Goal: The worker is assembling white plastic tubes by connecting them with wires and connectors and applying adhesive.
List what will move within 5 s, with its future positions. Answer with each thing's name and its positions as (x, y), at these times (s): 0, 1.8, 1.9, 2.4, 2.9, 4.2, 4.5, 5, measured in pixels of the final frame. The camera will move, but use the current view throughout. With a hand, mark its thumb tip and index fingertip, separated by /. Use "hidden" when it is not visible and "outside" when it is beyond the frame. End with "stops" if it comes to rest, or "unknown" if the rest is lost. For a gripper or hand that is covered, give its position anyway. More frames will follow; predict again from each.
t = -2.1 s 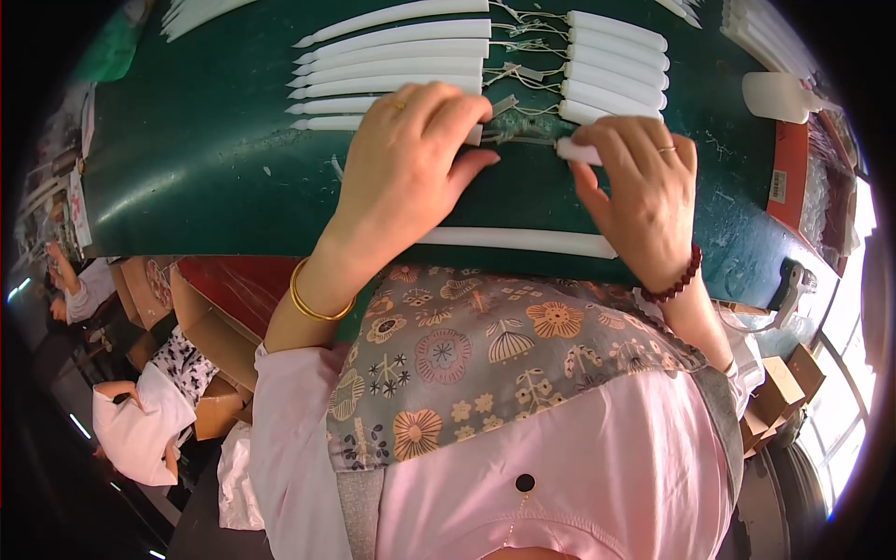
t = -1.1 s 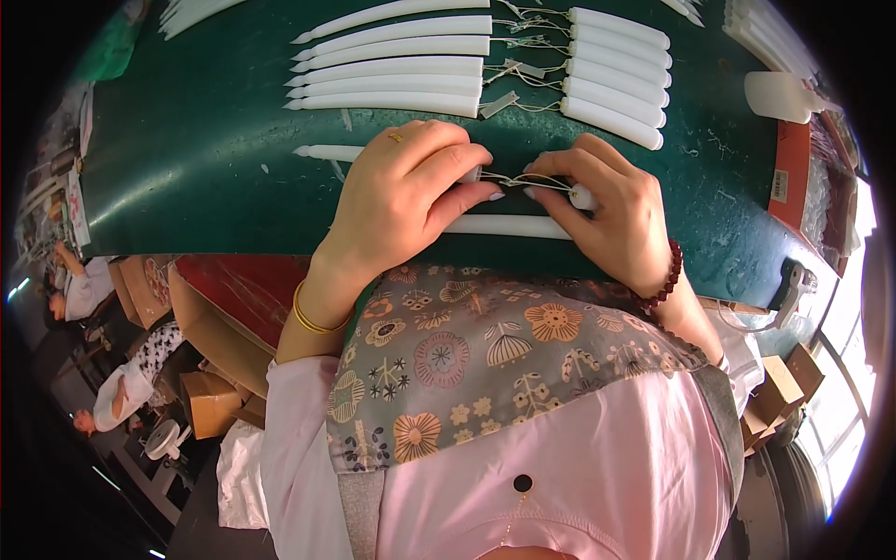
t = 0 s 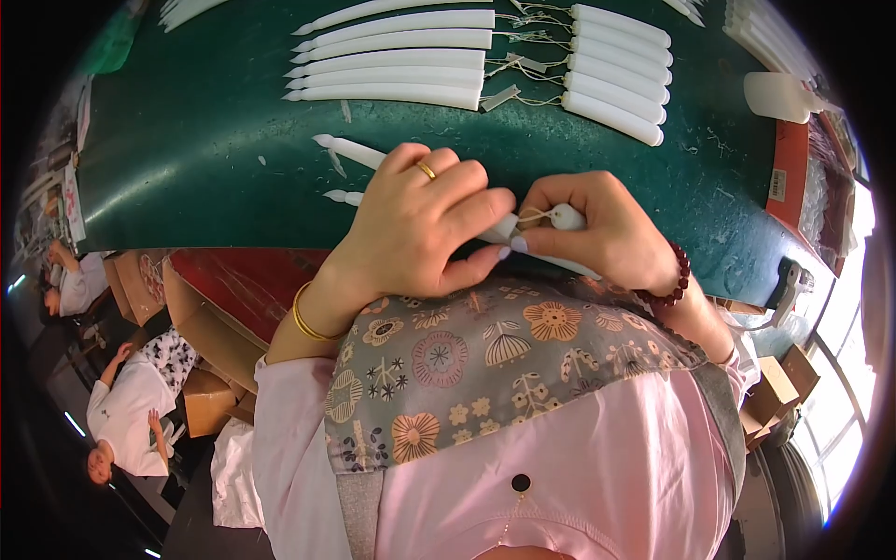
white two-piece plastic candle: (459, 98) (459, 98) (459, 98) (459, 98) (470, 140) (478, 153) (487, 164) (464, 163)
left hand: (495, 249)/(503, 204) (484, 235)/(497, 199) (484, 236)/(497, 199) (512, 224)/(501, 183) (516, 174)/(508, 145) (497, 168)/(518, 121) (516, 205)/(536, 149) (503, 181)/(442, 169)
right hand: (521, 244)/(534, 236) (535, 246)/(538, 214) (534, 246)/(537, 213) (576, 171)/(585, 141) (588, 152)/(588, 114) (551, 185)/(563, 194) (543, 194)/(554, 195) (536, 209)/(524, 143)

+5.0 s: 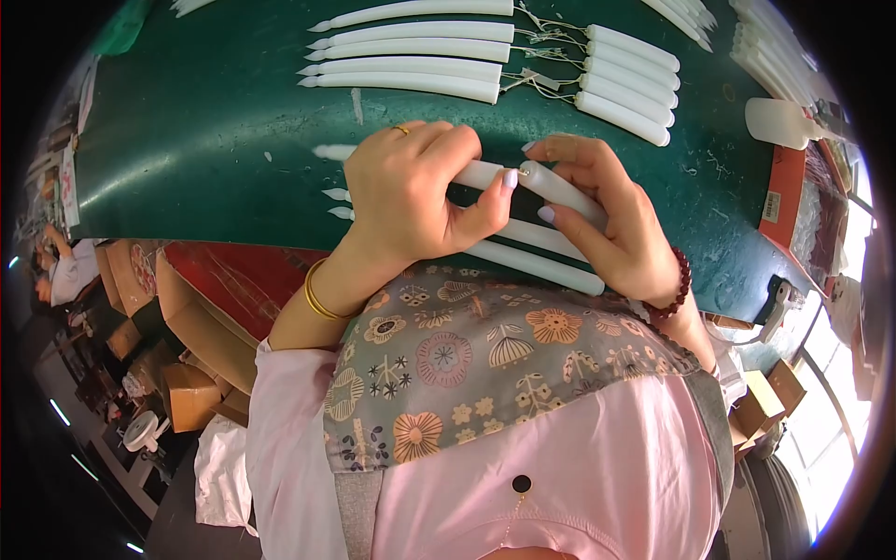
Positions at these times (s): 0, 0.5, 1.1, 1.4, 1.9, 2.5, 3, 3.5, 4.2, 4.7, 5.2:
white two-piece plastic candle: (476, 174) (477, 159) (472, 204) (464, 198) (485, 192) (497, 208) stops
white two-piece plastic candle: (476, 90) (476, 90) (476, 90) (476, 90) (476, 90) (492, 120) (488, 102) (495, 129) (490, 159) (470, 118) (489, 137)
left hand: (512, 194)/(454, 178) (495, 169)/(498, 138) (504, 224)/(508, 190) (489, 219)/(505, 184) (518, 221)/(513, 182) (527, 152)/(521, 121) (488, 134)/(510, 96) (493, 152)/(520, 122) (516, 199)/(487, 166) (508, 145)/(511, 102) (508, 161)/(520, 118)
right hand: (542, 223)/(534, 158) (567, 199)/(540, 152) (544, 231)/(546, 202) (532, 230)/(536, 199) (557, 208)/(555, 173) (596, 151)/(596, 125) (557, 124)/(560, 114) (555, 150)/(550, 145) (534, 189)/(514, 179) (562, 174)/(541, 117) (565, 187)/(542, 135)

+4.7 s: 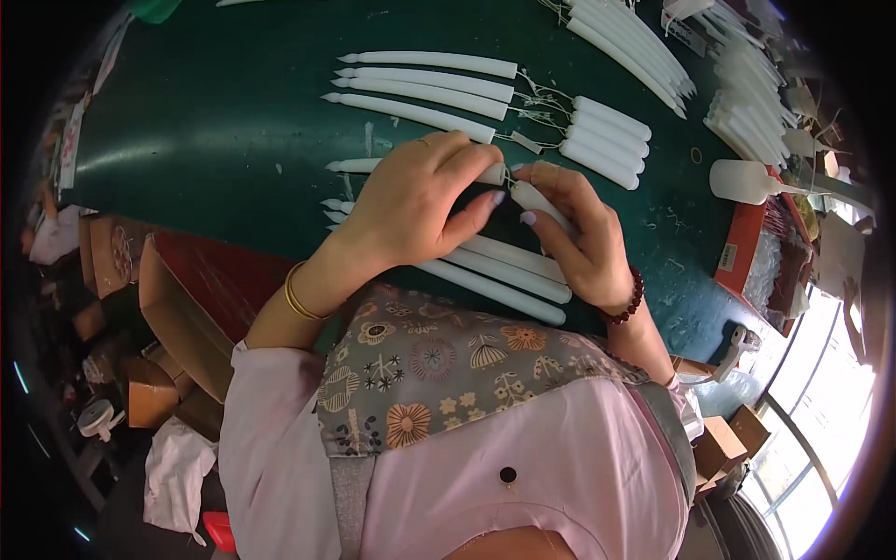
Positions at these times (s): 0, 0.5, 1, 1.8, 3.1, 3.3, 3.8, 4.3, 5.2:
white two-piece plastic candle: (462, 171) (474, 188) (465, 206) (463, 231) (481, 231) stops
white two-piece plastic candle: (473, 129) (473, 129) (473, 129) (473, 129) (484, 151) (485, 150) (490, 171) (494, 190) (486, 180)
left hand: (489, 195)/(497, 159) (487, 208)/(502, 174) (469, 222)/(500, 193) (484, 251)/(498, 226) (499, 169)/(518, 150) (503, 167)/(513, 154) (496, 186)/(520, 158) (516, 228)/(501, 200) (493, 197)/(502, 168)
right hand: (531, 223)/(520, 174) (533, 235)/(519, 189) (519, 229)/(513, 218) (518, 262)/(520, 237) (569, 195)/(561, 161) (556, 195)/(551, 160) (541, 205)/(546, 197) (530, 237)/(523, 196) (543, 228)/(529, 187)

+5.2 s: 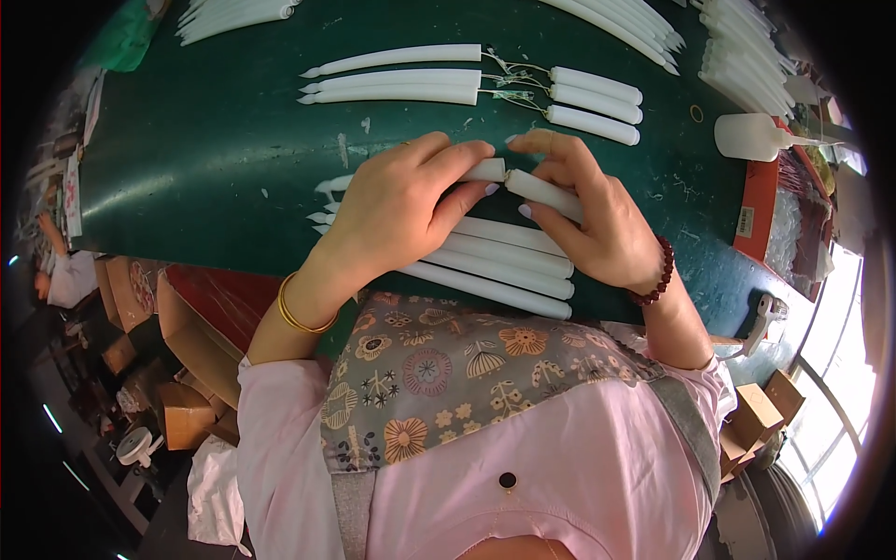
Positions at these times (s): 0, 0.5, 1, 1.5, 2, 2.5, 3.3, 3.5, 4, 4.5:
white two-piece plastic candle: (469, 171) (461, 198) (462, 207) (477, 189) (472, 187) (479, 197) (466, 201) stops
white two-piece plastic candle: (456, 94) (456, 94) (456, 94) (456, 94) (456, 94) (456, 94) (464, 96) (460, 108) (479, 124) (498, 134)
left hand: (480, 188)/(485, 155) (474, 216)/(485, 184) (482, 230)/(495, 202) (495, 209)/(491, 179) (478, 201)/(473, 172) (485, 214)/(475, 185) (462, 109)/(456, 75) (486, 122)/(487, 90) (502, 142)/(506, 112) (519, 157)/(533, 122)
right hand: (539, 212)/(519, 171) (531, 223)/(521, 190) (529, 236)/(521, 203) (534, 221)/(533, 190) (534, 202)/(535, 176) (532, 227)/(561, 201) (584, 132)/(591, 109) (576, 147)/(576, 122) (542, 159)/(542, 134) (549, 160)/(555, 156)

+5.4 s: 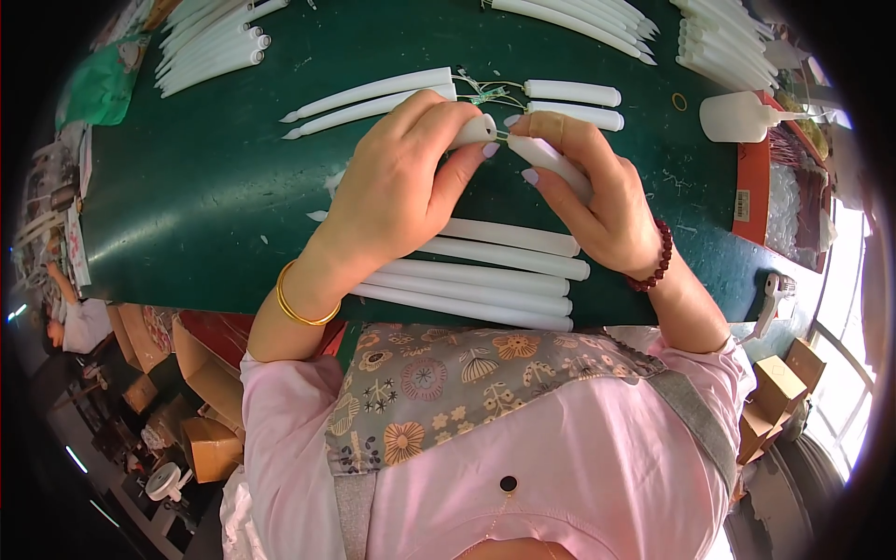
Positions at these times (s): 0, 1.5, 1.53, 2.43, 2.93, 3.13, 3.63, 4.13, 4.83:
white two-piece plastic candle: (462, 133) (472, 183) (472, 183) (468, 208) stops
white two-piece plastic candle: (438, 92) (438, 92) (438, 92) (442, 119) (455, 152) (459, 163) (475, 141) (481, 147) (465, 173)
left hand: (485, 152)/(477, 122) (502, 205)/(505, 172) (503, 205)/(506, 173) (460, 128)/(445, 98) (488, 156)/(486, 144) (494, 164)/(490, 156) (462, 160)/(475, 133) (470, 160)/(491, 136) (501, 194)/(440, 172)
right hand: (540, 171)/(523, 119) (547, 213)/(545, 184) (547, 213)/(545, 184) (571, 140)/(564, 116) (541, 169)/(531, 142) (534, 169)/(532, 147) (539, 166)/(547, 158) (534, 169)/(550, 173) (523, 206)/(493, 189)

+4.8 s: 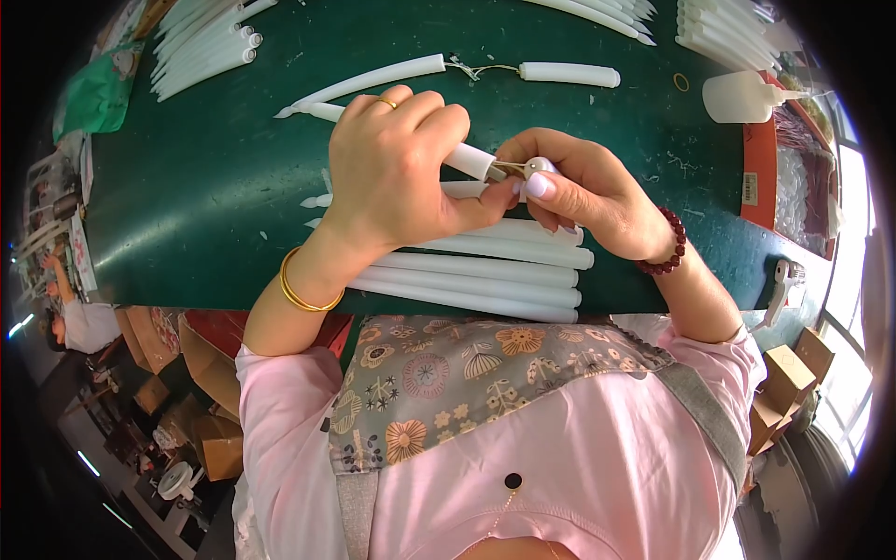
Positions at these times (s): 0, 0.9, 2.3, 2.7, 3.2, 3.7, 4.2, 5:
white two-piece plastic candle: (462, 157) (463, 137) (456, 179) (456, 179) (456, 179) (456, 179) (456, 179) hidden
white two-piece plastic candle: (428, 64) (428, 64) (433, 67) (454, 114) (464, 133) (468, 117) (479, 123) (461, 131)
left hand: (500, 178)/(436, 157) (477, 155)/(497, 122) (448, 90)/(446, 58) (480, 127)/(481, 100) (500, 150)/(504, 138) (492, 137)/(512, 98) (492, 140)/(506, 104) (523, 204)/(487, 157)
right hand: (521, 188)/(492, 173) (540, 173)/(536, 141) (568, 91)/(552, 63) (531, 131)/(510, 74) (531, 137)/(536, 123) (541, 139)/(543, 129) (526, 162)/(511, 125) (520, 175)/(518, 184)

